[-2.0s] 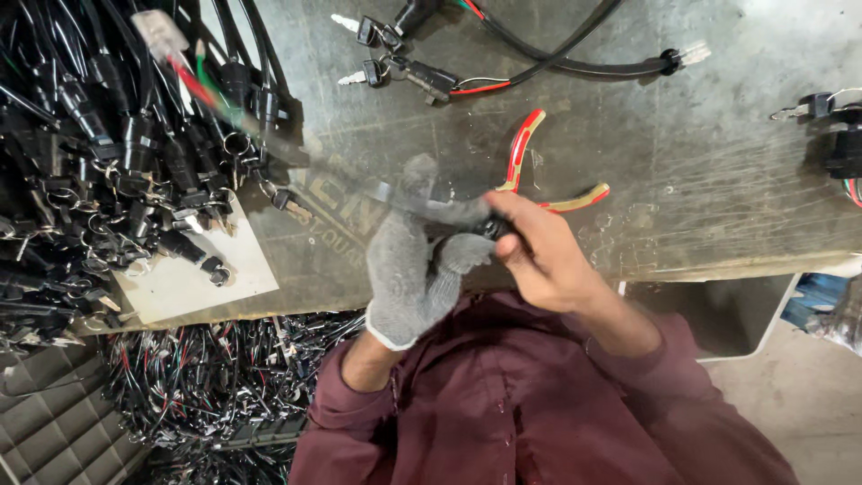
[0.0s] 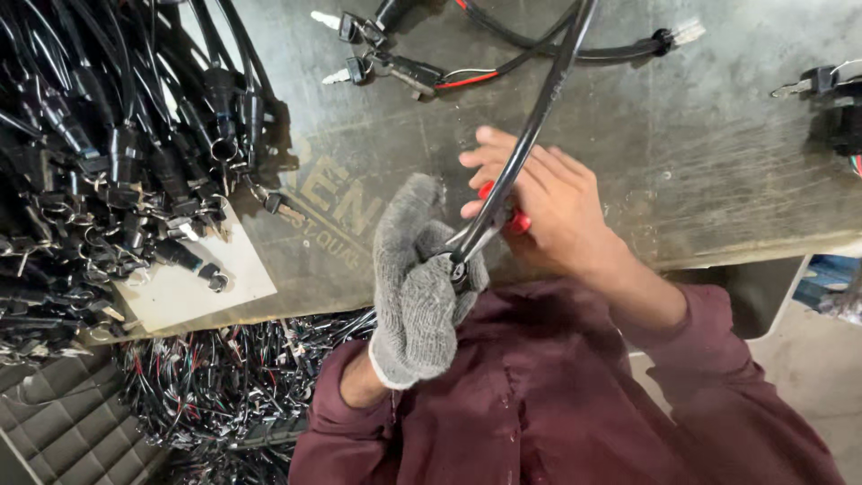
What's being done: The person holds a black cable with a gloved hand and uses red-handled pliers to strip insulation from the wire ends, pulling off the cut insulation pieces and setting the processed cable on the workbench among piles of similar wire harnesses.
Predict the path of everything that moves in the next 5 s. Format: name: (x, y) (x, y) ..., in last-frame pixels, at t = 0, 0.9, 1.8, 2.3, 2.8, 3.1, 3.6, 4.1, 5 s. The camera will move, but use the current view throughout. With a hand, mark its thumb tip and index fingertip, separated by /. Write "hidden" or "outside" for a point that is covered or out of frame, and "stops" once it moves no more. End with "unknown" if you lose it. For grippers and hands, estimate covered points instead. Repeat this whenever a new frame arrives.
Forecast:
red and yellow pliers: (501, 213) (505, 228) (514, 240) (516, 164) (516, 155) stops
black cable with key switch: (519, 155) (486, 144) (558, 189) hidden hidden hidden hidden hidden hidden
black cable with key switch: (519, 61) (519, 61) (519, 61) (519, 61) (534, 149) (504, 138) (429, 261) (319, 251) (409, 193)
left hand: (442, 275)/(440, 270) (478, 269)/(437, 213) (495, 304)/(484, 213) (230, 174)/(97, 135) (465, 186)/(448, 145) (438, 209)/(428, 165) (478, 262)/(480, 203) (436, 300)/(453, 278) (450, 258)/(457, 222)
right hand: (478, 213)/(493, 190) (499, 237)/(503, 209) (472, 235)/(494, 214) (500, 135)/(502, 77) (517, 174)/(481, 160) (515, 194)/(531, 173) (458, 303)/(455, 301) (488, 275)/(502, 253) (481, 238)/(451, 201)

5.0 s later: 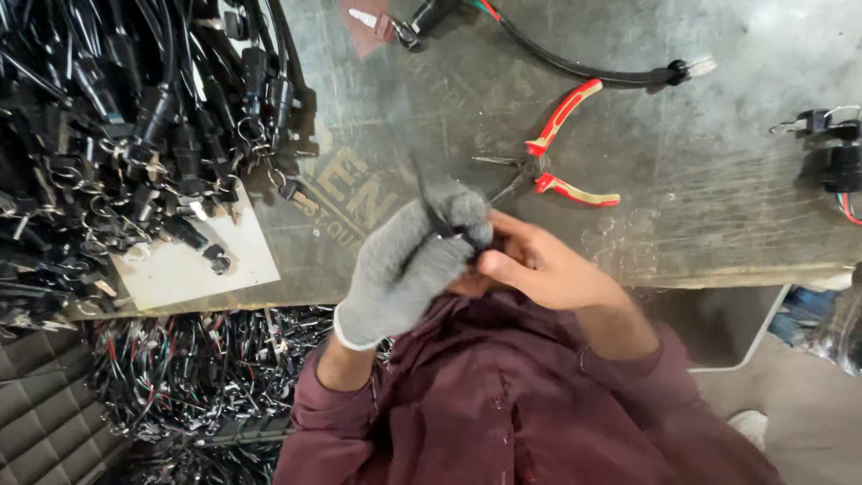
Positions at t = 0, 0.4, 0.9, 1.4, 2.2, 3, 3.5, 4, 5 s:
red and yellow pliers: (535, 167) (535, 167) (535, 167) (535, 167) (535, 167) (529, 220) (511, 225) (520, 248) (500, 184)
black cable with key switch: (426, 191) (369, 264) (367, 217) (398, 173) (412, 161) (528, 150) (508, 169) (527, 150) hidden
left hand: (458, 259)/(468, 224) (460, 269)/(445, 234) (475, 259)/(448, 219) (491, 260)/(480, 221) (483, 253)/(494, 239) (472, 272)/(477, 237) (473, 299)/(448, 207) (462, 268)/(450, 219) (237, 194)/(219, 138)
right hand: (489, 242)/(461, 204) (503, 248)/(489, 208) (507, 259)/(483, 220) (497, 249)/(485, 240) (495, 265)/(486, 227) (498, 229)/(508, 198) (498, 230)/(502, 202) (505, 253)/(520, 227) (485, 224)/(510, 155)

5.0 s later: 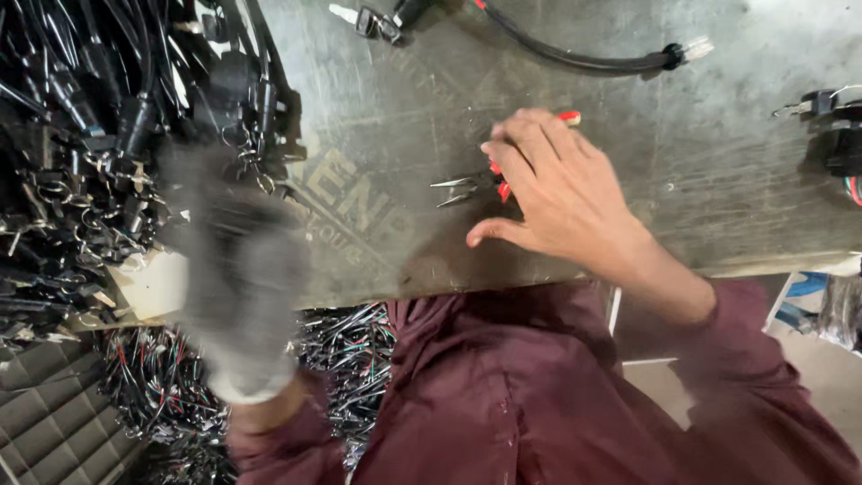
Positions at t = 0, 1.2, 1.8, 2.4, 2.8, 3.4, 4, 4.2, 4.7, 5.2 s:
red and yellow pliers: (496, 179) (502, 166) (502, 166) (502, 166) (502, 166) (502, 166) (502, 166) (502, 166) (502, 166) (551, 146)
black cable with key switch: (532, 44) (432, 324) (435, 272) (589, 319) (414, 128) (351, 216) (379, 168) (379, 198) (403, 106) (439, 110)
left hand: (225, 202)/(206, 145) (441, 263)/(443, 236) (383, 273)/(399, 242) (596, 367)/(608, 328) (429, 202)/(447, 175) (470, 238)/(431, 169) (492, 257)/(497, 202) (494, 285)/(496, 239) (452, 213)/(454, 175) (454, 234)/(461, 201)
right hand: (482, 220)/(505, 148) (440, 332)/(439, 300) (432, 280)/(443, 265) outside/(764, 349) (465, 209)/(452, 154) (500, 227)/(471, 194) (498, 238)/(472, 223) (490, 268)/(451, 244) (473, 212)/(480, 171) (534, 186)/(537, 144)

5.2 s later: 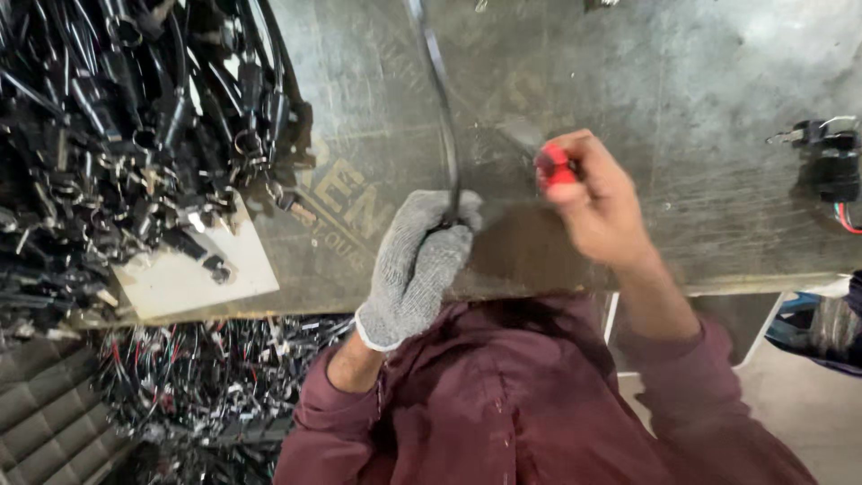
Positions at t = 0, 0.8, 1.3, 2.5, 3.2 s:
red and yellow pliers: (552, 164) (508, 232) (501, 242) (515, 258) (505, 244)
black cable with key switch: (447, 128) (528, 165) (489, 158) (549, 208) (563, 223)
left hand: (456, 246)/(463, 214) (481, 287)/(465, 199) (479, 266)/(434, 210) (493, 320)/(493, 234) (493, 322)/(505, 235)
right hand: (535, 201)/(538, 160) (483, 223)/(501, 207) (493, 248)/(503, 220) (462, 259)/(492, 236) (468, 252)/(488, 229)

